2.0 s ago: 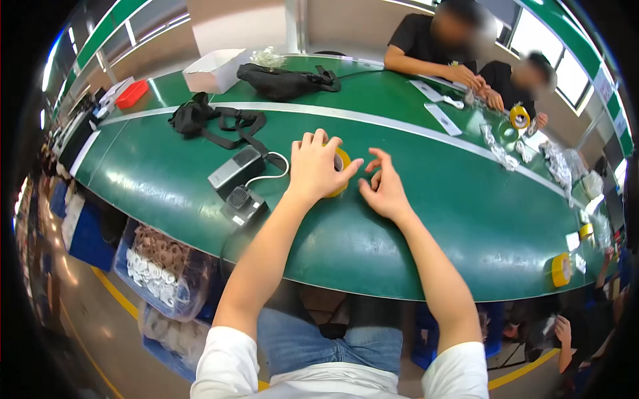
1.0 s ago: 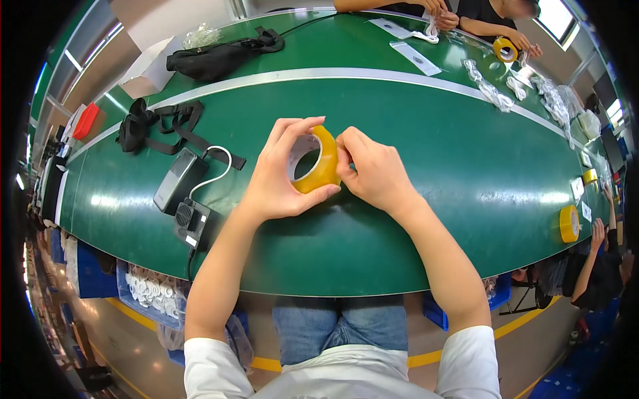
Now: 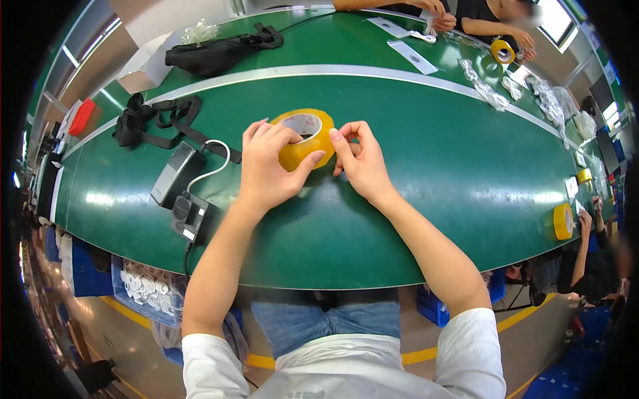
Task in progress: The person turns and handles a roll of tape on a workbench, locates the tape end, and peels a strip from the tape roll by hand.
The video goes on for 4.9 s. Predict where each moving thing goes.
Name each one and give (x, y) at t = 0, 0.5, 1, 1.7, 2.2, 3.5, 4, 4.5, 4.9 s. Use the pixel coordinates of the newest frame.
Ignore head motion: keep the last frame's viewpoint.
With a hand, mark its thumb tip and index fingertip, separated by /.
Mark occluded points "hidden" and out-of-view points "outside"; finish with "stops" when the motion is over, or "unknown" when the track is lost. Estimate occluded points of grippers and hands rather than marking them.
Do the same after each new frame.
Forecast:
yellow packing tape roll: (303, 140) (302, 143) (304, 154) (301, 154) (307, 141) (303, 147) (288, 119) (280, 106) (283, 108)
left hand: (315, 154)/(295, 146) (319, 158)/(298, 150) (321, 161)/(305, 154) (315, 169)/(304, 126) (310, 149)/(298, 142) (308, 142)/(282, 110) (268, 115)/(248, 104) (265, 115)/(245, 101) (264, 112)/(241, 99)
right hand: (334, 131)/(337, 136) (332, 140)/(338, 137) (340, 151)/(346, 154) (336, 154)/(341, 153) (339, 138)/(342, 144) (330, 146)/(336, 167) (371, 113)/(354, 137) stops

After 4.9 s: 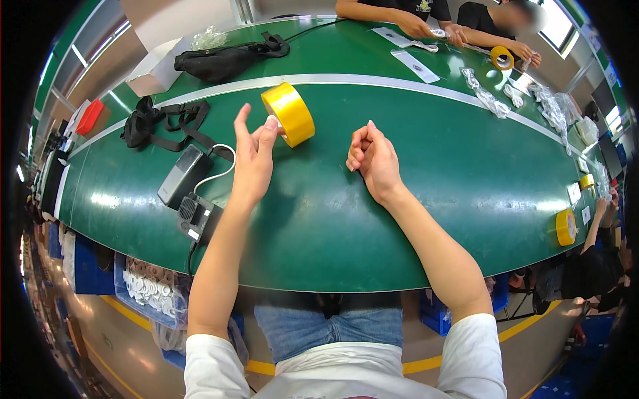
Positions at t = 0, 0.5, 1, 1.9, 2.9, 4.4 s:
yellow packing tape roll: (289, 115) (318, 153) (333, 172) (331, 163) (335, 165) (337, 136)
left hand: (270, 118)/(248, 105) (254, 118)/(254, 100) (300, 145)/(314, 136) (342, 201)/(317, 130) (343, 215)/(311, 109) (313, 163)/(304, 125)
right hand: (371, 120)/(356, 143) (403, 121)/(387, 140) (395, 120)/(379, 141) (312, 182)/(328, 126) (375, 120)/(318, 133) (358, 144)/(360, 126)

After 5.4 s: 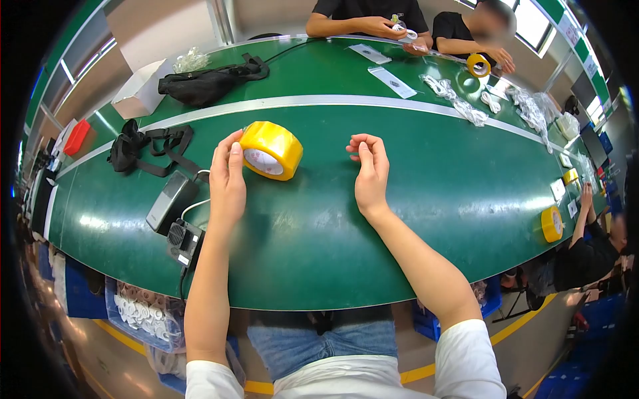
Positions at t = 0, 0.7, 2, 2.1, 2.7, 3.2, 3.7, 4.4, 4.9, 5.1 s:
yellow packing tape roll: (271, 151) (320, 169) (252, 141) (252, 142) (363, 141) (329, 154) (300, 161) (331, 149) (356, 145) (343, 159)
left hand: (238, 148)/(240, 132) (266, 160)/(270, 144) (239, 144)/(225, 122) (240, 145)/(225, 122) (253, 148)/(259, 144) (261, 151)/(265, 141) (243, 144)/(250, 139) (286, 170)/(280, 152) (289, 174)/(287, 162) (289, 175)/(288, 165)
right hand: (363, 143)/(353, 140) (357, 149)/(356, 164) (357, 143)/(342, 153) (358, 142)/(343, 150) (409, 120)/(400, 125) (408, 131)/(388, 130) (392, 129)/(374, 135) (339, 153)/(351, 131) (343, 146)/(354, 120) (332, 157)/(341, 130)

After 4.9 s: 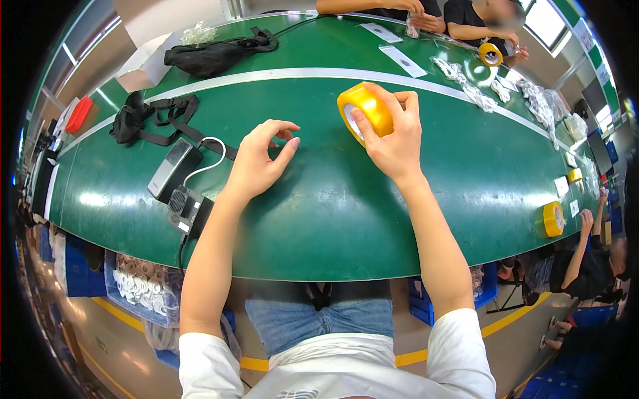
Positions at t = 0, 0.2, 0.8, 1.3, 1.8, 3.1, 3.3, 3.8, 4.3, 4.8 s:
yellow packing tape roll: (365, 115) (352, 128) (348, 129) (352, 123) (351, 119) (366, 121) (346, 109) (273, 125) (276, 129) (289, 140)
left hand: (296, 142)/(294, 129) (296, 143)/(295, 133) (299, 145)/(297, 136) (327, 163)/(335, 147) (323, 159)/(332, 143) (316, 147)/(318, 132) (314, 127)/(317, 109) (273, 103)/(277, 108) (269, 102)/(277, 109) (286, 112)/(293, 115)
right hand: (353, 115)/(365, 90) (341, 125)/(351, 99) (337, 126)/(342, 102) (344, 114)/(354, 94) (344, 113)/(355, 94) (378, 101)/(379, 96) (386, 97)/(360, 98) (338, 154)/(342, 145) (338, 151)/(339, 148) (333, 136)/(334, 128)

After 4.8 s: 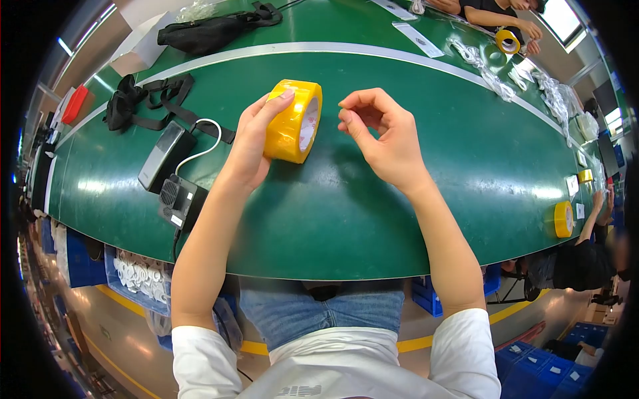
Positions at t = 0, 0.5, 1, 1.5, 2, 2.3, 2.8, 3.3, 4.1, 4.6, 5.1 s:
yellow packing tape roll: (293, 122) (306, 130) (309, 130) (311, 131) stops
left hand: (288, 90)/(297, 93) (305, 99)/(316, 105) (309, 99)/(317, 106) (311, 101)/(318, 107) (312, 105)/(316, 106) (311, 106)/(317, 106) (304, 101)/(316, 107) (309, 101)/(320, 110) (307, 99)/(317, 107) (308, 98)/(317, 110) (308, 98)/(315, 113)
right hand: (344, 118)/(345, 109) (337, 120)/(354, 99) (339, 118)/(372, 102) (340, 118)/(372, 106) (340, 115)/(372, 106) (346, 111)/(379, 105) (342, 115)/(379, 111) (345, 116)/(383, 107) (347, 108)/(374, 98) (355, 102)/(381, 96) (359, 98)/(378, 94)

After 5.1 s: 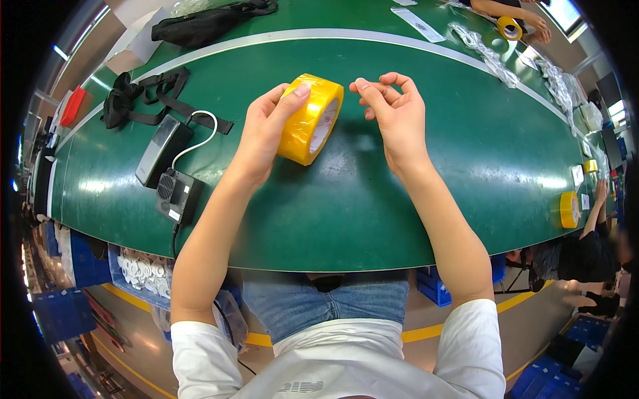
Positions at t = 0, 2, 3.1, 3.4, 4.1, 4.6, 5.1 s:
left hand: (303, 83)/(312, 99) (297, 85)/(298, 106) stops
right hand: (357, 82)/(378, 78) (327, 145)/(325, 137) (326, 142)/(324, 138) (329, 140)/(327, 138) (323, 141)/(324, 135) (324, 141)/(323, 136) (329, 142)/(320, 138)

